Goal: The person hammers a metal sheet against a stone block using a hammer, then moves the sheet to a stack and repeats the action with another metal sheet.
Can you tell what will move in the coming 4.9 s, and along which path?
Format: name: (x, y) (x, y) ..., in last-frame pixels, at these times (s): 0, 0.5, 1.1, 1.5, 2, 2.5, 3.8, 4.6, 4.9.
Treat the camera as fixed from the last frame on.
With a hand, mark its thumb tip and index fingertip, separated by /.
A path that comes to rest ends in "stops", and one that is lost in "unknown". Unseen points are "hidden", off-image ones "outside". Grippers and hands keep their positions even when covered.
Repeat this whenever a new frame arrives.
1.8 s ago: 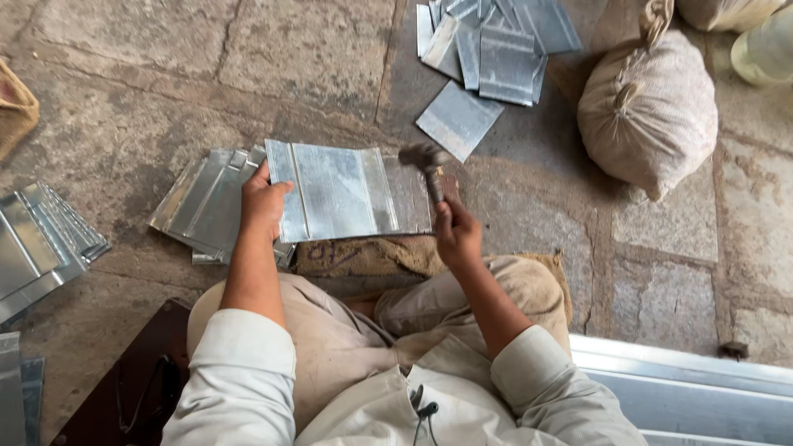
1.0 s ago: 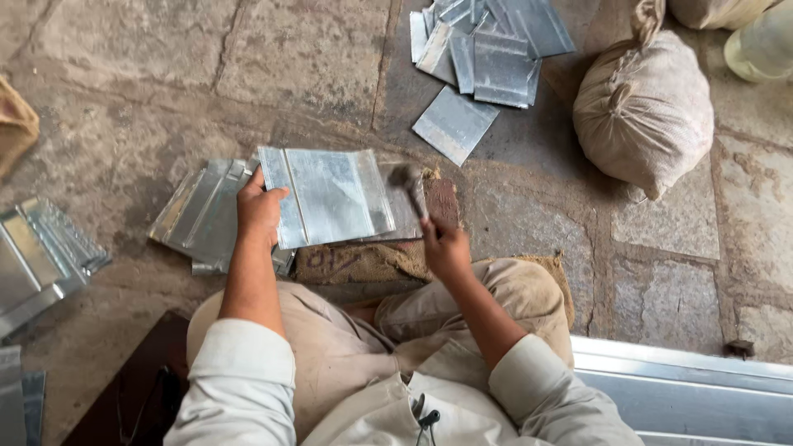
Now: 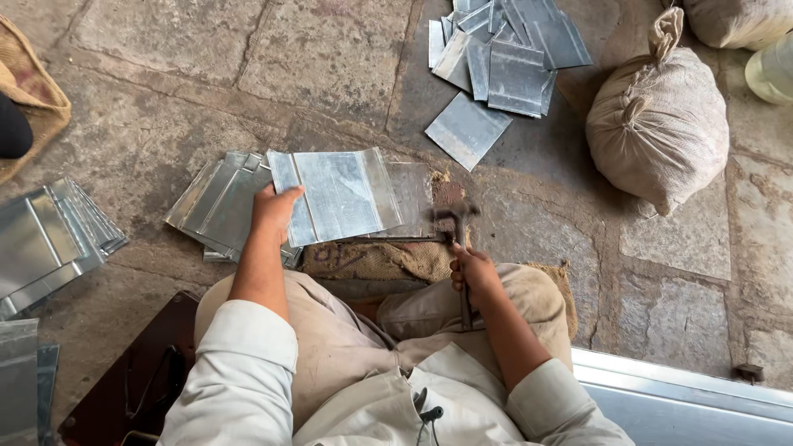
hammer: (460, 245) (459, 254) (458, 252) (465, 253) (483, 207) (470, 235) (476, 239) (431, 213) (664, 246)
ridged galvanized metal sheet: (335, 195) (367, 204) (370, 198) (370, 196) (361, 184) (363, 182) (356, 180) (357, 182) (362, 184)
left hand: (300, 188)/(299, 179) (312, 218)/(346, 203) (335, 208)/(314, 218) (330, 211)/(318, 215) (341, 180)/(304, 190) (340, 174)/(308, 188) stops
right hand: (458, 246)/(453, 254) (452, 249)/(453, 255) (449, 246)/(453, 254) (455, 250)/(462, 255) (478, 226)/(478, 230) (453, 257)/(452, 257) (449, 237)/(449, 227) (440, 245)/(445, 258) (590, 257)/(560, 231)

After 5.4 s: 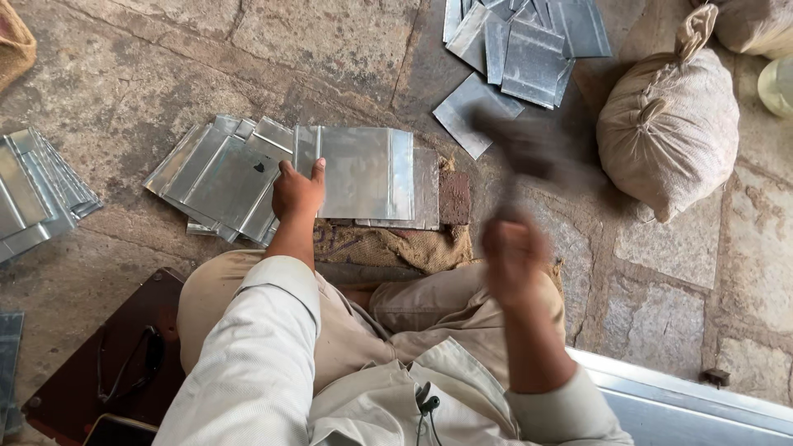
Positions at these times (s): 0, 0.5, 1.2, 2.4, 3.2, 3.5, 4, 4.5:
hammer: (518, 180) (427, 208) (424, 210) (552, 278) (438, 219) (621, 197) (457, 187) (427, 214)
ridged galvanized metal sheet: (354, 172) (354, 169) (350, 172) (356, 184) stops
left hand: (323, 159)/(293, 170) (319, 159)/(281, 160) (320, 163)/(284, 172) (331, 166)/(289, 164) (327, 163)/(287, 158) (331, 167)/(290, 163) (328, 167)/(281, 153) (333, 172)/(280, 152)
right hand: (496, 228)/(487, 238) (434, 243)/(432, 261) (428, 242)/(432, 251) (519, 279)/(497, 253) (455, 244)/(445, 247) (578, 239)/(555, 233) (458, 222)/(451, 237) (435, 232)/(435, 253)

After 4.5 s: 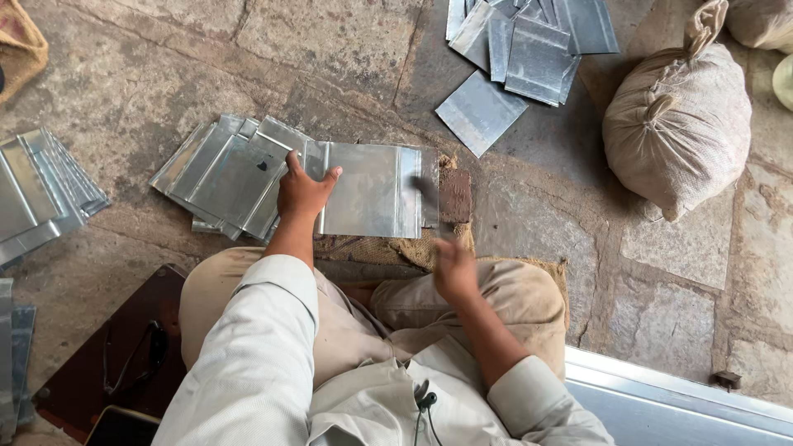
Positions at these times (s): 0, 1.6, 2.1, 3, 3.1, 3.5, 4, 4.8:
hammer: (435, 213) (551, 161) (430, 197) (612, 195) (657, 279) (465, 169) (407, 208) (460, 163)
ridged galvanized metal sheet: (362, 190) (355, 197) (352, 197) (352, 201) (351, 202) stops
left hand: (341, 173)/(290, 154) (334, 179)/(287, 160) (330, 179)/(283, 163) (326, 181)/(287, 169) (326, 181)/(286, 168) (327, 182)/(279, 160) stops
right hand: (442, 231)/(443, 251) (542, 209)/(518, 219) (445, 219)/(438, 234) (557, 241)/(521, 222) (580, 269)/(535, 236) (478, 211)/(460, 229) (436, 222)/(432, 240) (462, 207)/(452, 210)

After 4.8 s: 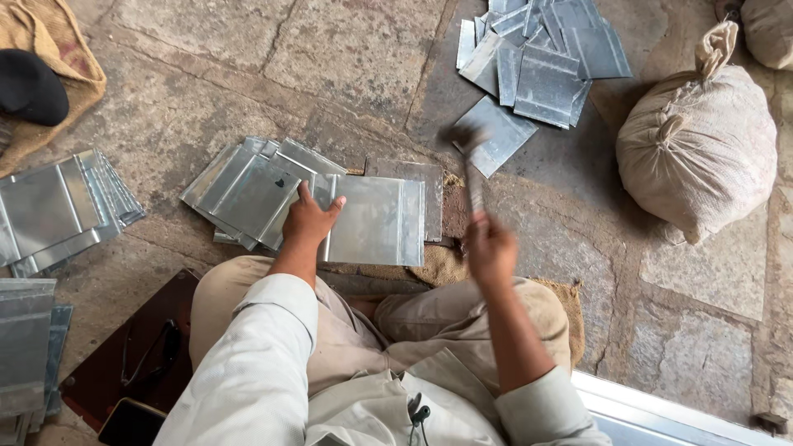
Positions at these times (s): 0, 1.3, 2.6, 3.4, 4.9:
hammer: (473, 180) (457, 173) (421, 197) (452, 155) (455, 215)
ridged galvanized metal sheet: (367, 219) (368, 219) (366, 220) (368, 207) (365, 200)
left hand: (344, 201)/(302, 181) (344, 202)/(301, 184) (342, 202)/(301, 186) (340, 190)/(302, 181) (334, 187)/(297, 180)
right hand: (476, 222)/(467, 225) (462, 214)/(457, 219) (435, 216)/(436, 219) (459, 205)/(458, 210) (455, 242)/(450, 241)

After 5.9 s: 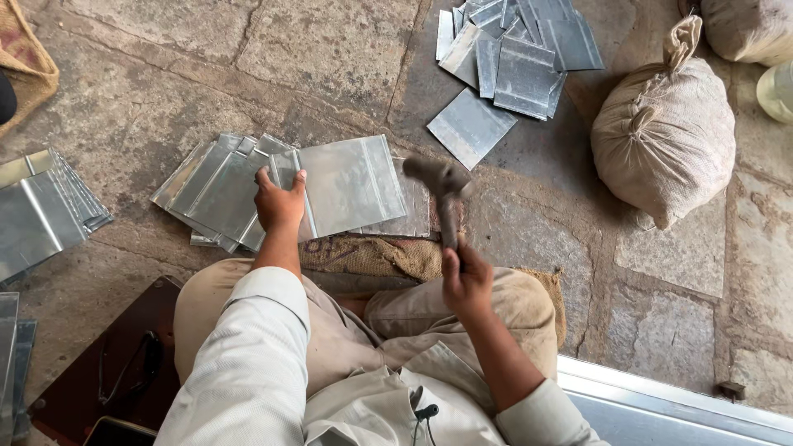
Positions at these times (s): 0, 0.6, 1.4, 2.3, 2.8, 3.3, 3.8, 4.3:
hammer: (444, 211) (412, 233) (429, 214) (469, 223) (556, 187) (435, 175) (423, 176) (461, 212)
ridged galvanized metal sheet: (338, 187) (335, 187) (331, 185) (360, 204) (357, 202) (357, 201) (357, 197) (368, 195)
left hand: (304, 172)/(266, 168) (302, 172)/(265, 169) (296, 171)/(262, 170) (292, 219)/(320, 199) (303, 226)/(328, 209) (304, 225)/(326, 207) (305, 218)/(326, 202) (316, 212)/(334, 199)
right hand: (445, 250)/(442, 241) (428, 260)/(432, 251) (437, 245)/(440, 249) (457, 235)/(455, 240) (518, 232)/(514, 226) (434, 212)/(435, 209) (429, 213)/(433, 206) (451, 237)/(449, 246)

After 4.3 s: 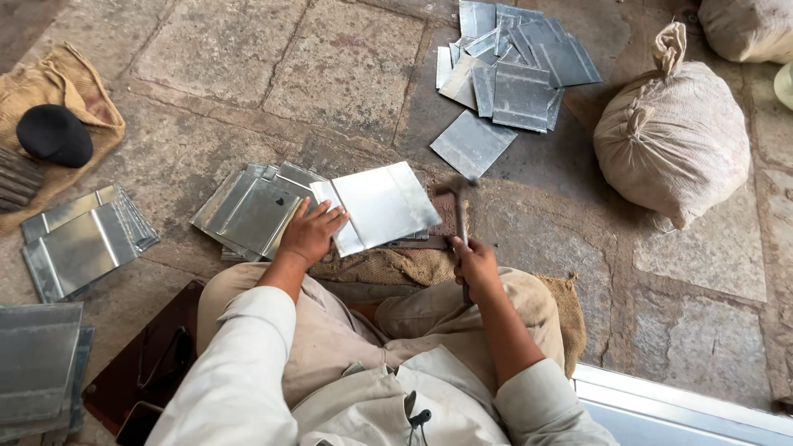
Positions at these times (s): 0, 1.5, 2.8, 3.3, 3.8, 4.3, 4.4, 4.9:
hammer: (462, 217) (460, 230) (446, 178) (535, 109) (464, 90) (408, 162) (409, 129) (419, 175)
ridged galvanized metal sheet: (375, 208) (360, 222) (372, 211) stops
left hand: (329, 226)/(345, 214) (316, 225)/(296, 230) (344, 207)/(315, 197) stops
right hand: (454, 241)/(454, 251) (448, 238)/(456, 246) (443, 196)/(442, 197) (480, 163)/(480, 158) (469, 147)/(467, 139) (425, 192)/(432, 186) (432, 168)/(440, 154) (432, 196)/(438, 186)

